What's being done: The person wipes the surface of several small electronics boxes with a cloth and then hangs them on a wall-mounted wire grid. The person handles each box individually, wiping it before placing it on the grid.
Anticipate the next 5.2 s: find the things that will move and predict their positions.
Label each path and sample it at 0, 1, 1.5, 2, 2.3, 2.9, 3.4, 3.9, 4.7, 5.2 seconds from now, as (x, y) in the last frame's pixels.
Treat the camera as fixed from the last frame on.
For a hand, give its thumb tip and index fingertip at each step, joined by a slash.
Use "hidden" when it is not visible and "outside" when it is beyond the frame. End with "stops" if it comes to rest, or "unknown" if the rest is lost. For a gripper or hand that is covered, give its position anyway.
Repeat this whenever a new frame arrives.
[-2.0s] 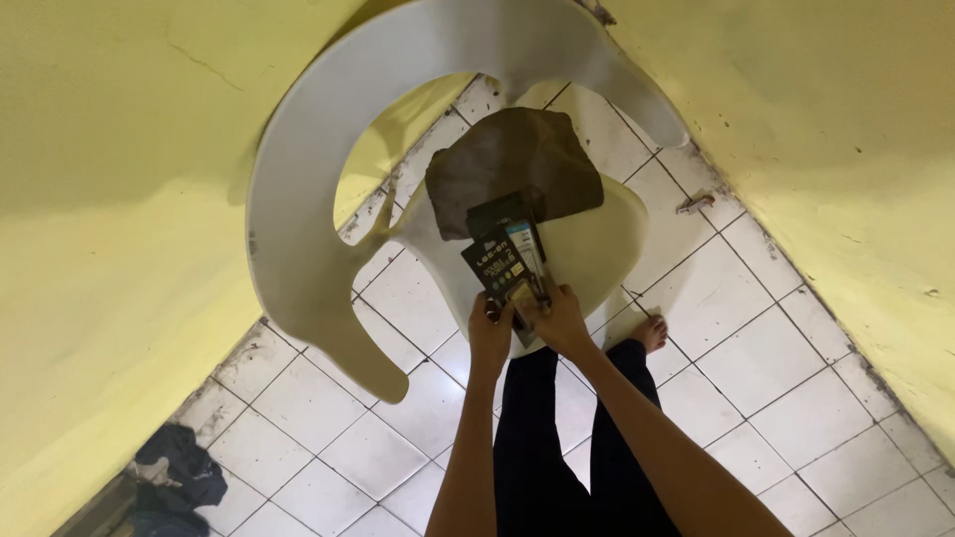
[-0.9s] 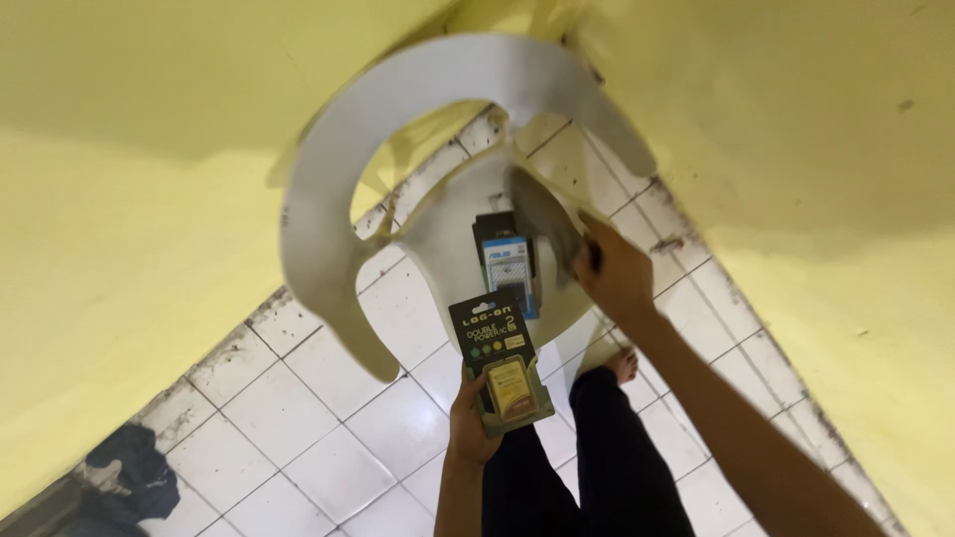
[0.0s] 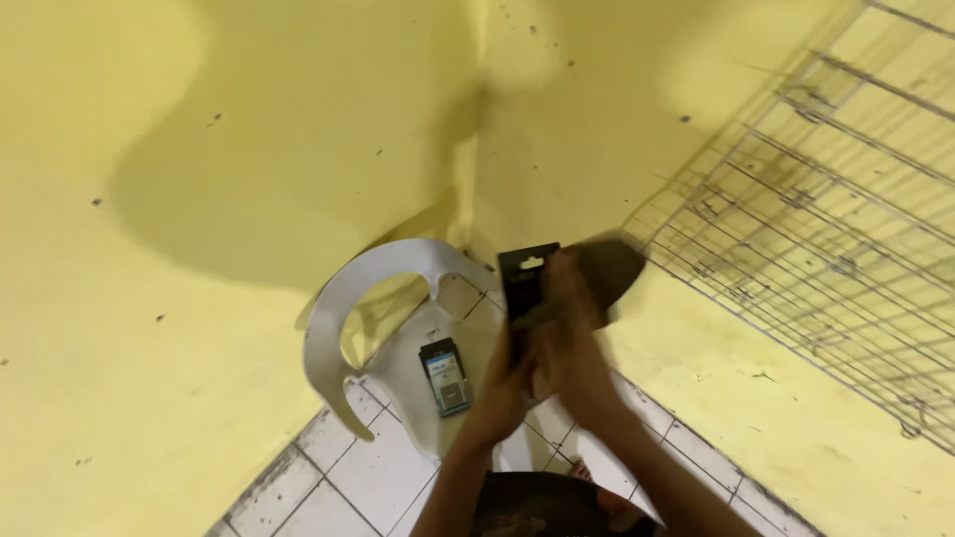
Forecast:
brown wiping cloth: (594, 279) (545, 259) (524, 303) (544, 310) (549, 279) (471, 344) (469, 302) (464, 359) (434, 378) (434, 378)
black Log-On battery pack: (528, 298) (516, 354) (480, 290) (517, 285) (520, 262) (453, 294) (458, 360) (432, 424) (587, 415) outside
left hand: (529, 357)/(524, 322) (512, 392)/(474, 320) (470, 302)/(518, 267) (470, 300)/(529, 277) (474, 315)/(522, 283) (431, 306)/(472, 294) (436, 339)/(463, 323) (422, 419)/(415, 406) (585, 415)/(574, 381) (881, 518)/(899, 430)
right hand: (554, 325)/(577, 279) (584, 217)/(540, 220) (524, 395)/(509, 324) (513, 416)/(513, 334) (500, 350)/(516, 275) (483, 368)/(466, 345) (484, 258)/(458, 281) (469, 335)/(469, 342) (600, 427)/(621, 395) outside

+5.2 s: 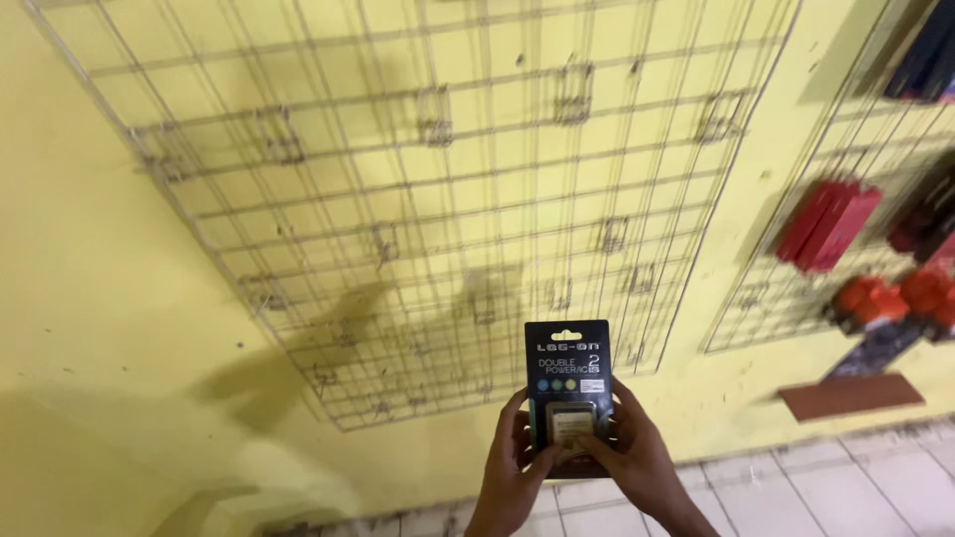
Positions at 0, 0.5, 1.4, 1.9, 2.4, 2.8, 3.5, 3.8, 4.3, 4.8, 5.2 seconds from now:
black Log-On battery pack: (570, 398) (567, 129) outside outside hidden hidden hidden hidden hidden hidden hidden
left hand: (556, 450)/(528, 390) (553, 200)/(501, 116) outside outside (357, 468)/(346, 444) outside outside outside outside outside outside
right hand: (581, 436)/(597, 370) (583, 186)/(610, 67) outside outside (461, 379)/(446, 353) outside outside outside outside outside outside

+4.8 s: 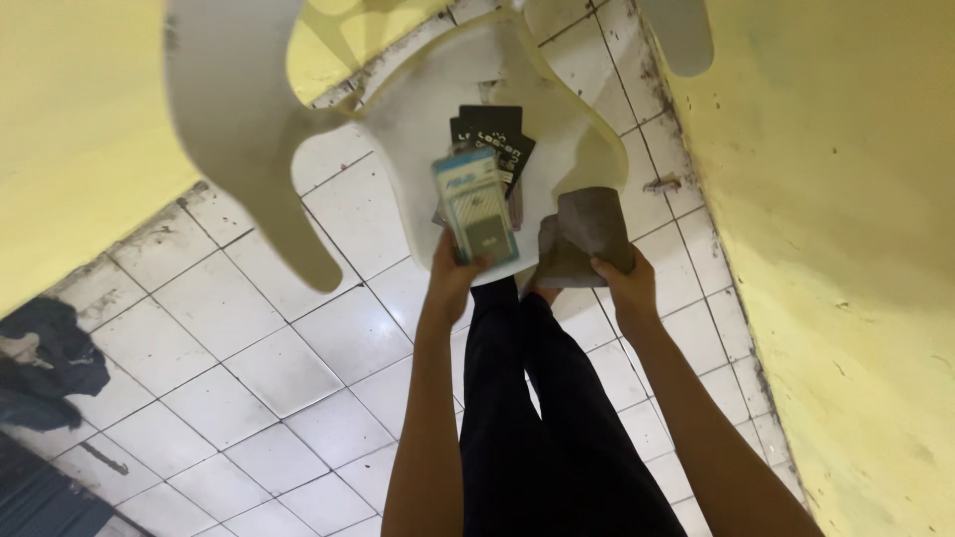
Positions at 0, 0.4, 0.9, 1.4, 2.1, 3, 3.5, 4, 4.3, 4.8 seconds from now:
brown wiping cloth: (583, 239) (932, 329) hidden outside hidden hidden outside (458, 315) (575, 219) (690, 254)
blue and white ASUS battery pack: (476, 209) (595, 289) (856, 268) (839, 435) hidden (701, 345) (541, 366) (472, 385) (442, 337) (736, 430)
left hand: (490, 255)/(470, 220) (567, 352)/(557, 236) (579, 304)/(786, 245) (680, 341)/(737, 218) (900, 407)/outside (407, 289)/(615, 63) (484, 352)/(498, 279) (481, 366)/(454, 281) (446, 353)/(436, 293) (690, 384)/(710, 326)
right hand: (593, 259)/(603, 242) (800, 330)/(868, 268) outside outside/(927, 201) unknown

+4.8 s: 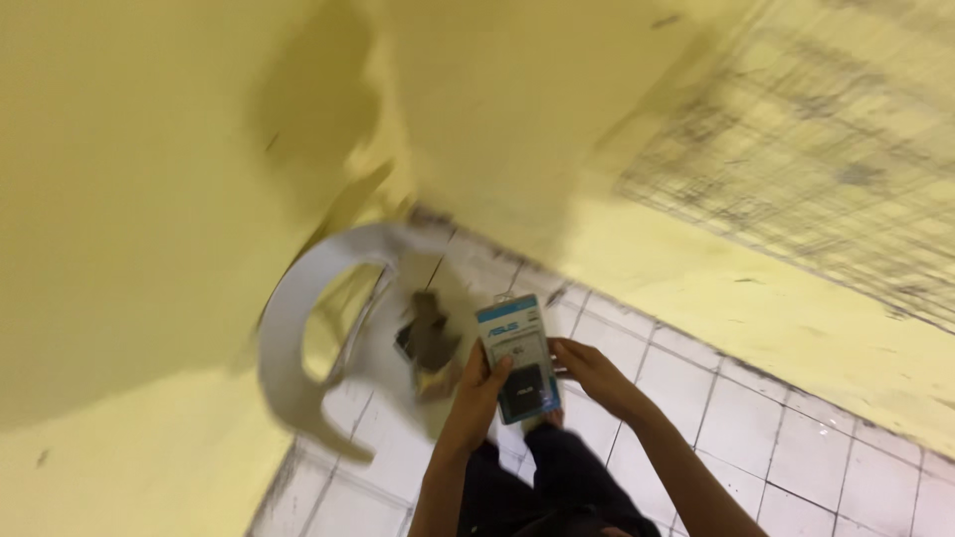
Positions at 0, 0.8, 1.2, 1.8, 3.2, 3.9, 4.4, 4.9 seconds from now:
brown wiping cloth: (430, 334) (430, 334) (430, 334) (430, 334) (430, 334) (389, 324) (556, 365) outside
black Log-On battery pack: (430, 376) (430, 376) (430, 376) (430, 376) (430, 376) (430, 376) (445, 394) (897, 440)

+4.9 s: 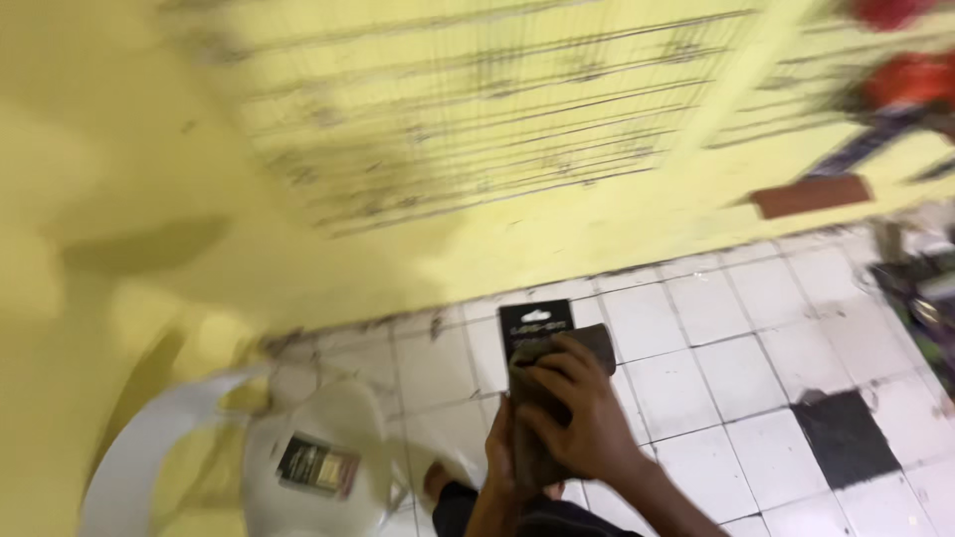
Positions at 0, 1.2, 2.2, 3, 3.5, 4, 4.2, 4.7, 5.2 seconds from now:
brown wiping cloth: (555, 380) (716, 331) (699, 308) (436, 433) (346, 471) (303, 506) stops
black Log-On battery pack: (537, 351) (636, 288) (634, 396) (391, 418) outside (364, 462) (461, 367) outside hidden
left hand: (501, 394)/(543, 380) (630, 317)/(675, 301) (679, 392)/(665, 341) (368, 458)/(406, 417) outside (308, 478)/(334, 460) (416, 360)/(433, 344) (634, 48)/outside unknown
right hand: (527, 410)/(533, 369) (673, 418)/(661, 363) (694, 366)/(679, 319) (480, 528)/(446, 500) (349, 476)/(347, 455) (437, 424)/(430, 417) (507, 382)/(505, 332) (709, 27)/outside unknown

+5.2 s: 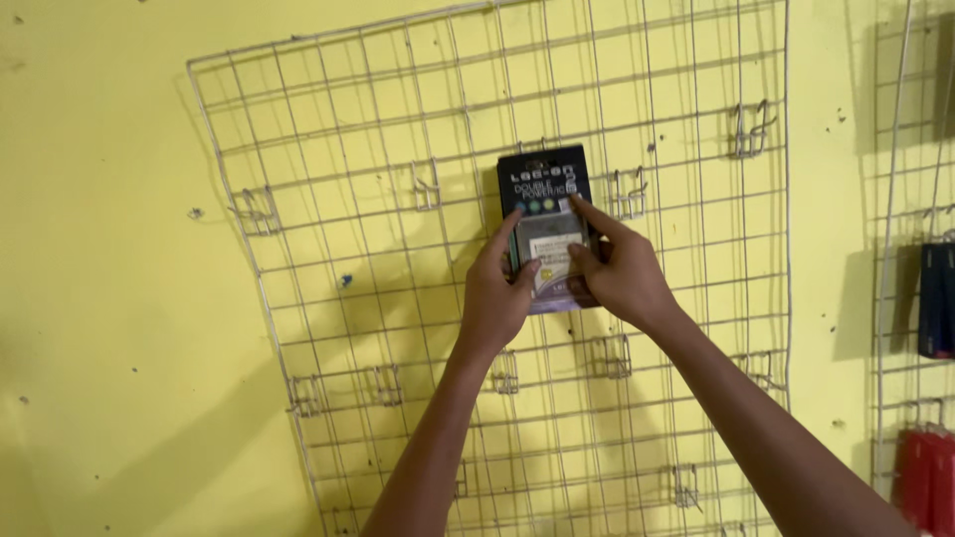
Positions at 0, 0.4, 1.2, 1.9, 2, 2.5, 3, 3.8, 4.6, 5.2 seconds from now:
left hand: (538, 265)/(520, 208) (535, 253)/(518, 200) outside outside outside outside outside outside outside outside
right hand: (573, 253)/(576, 200) (563, 249)/(562, 197) outside outside outside outside outside outside outside outside

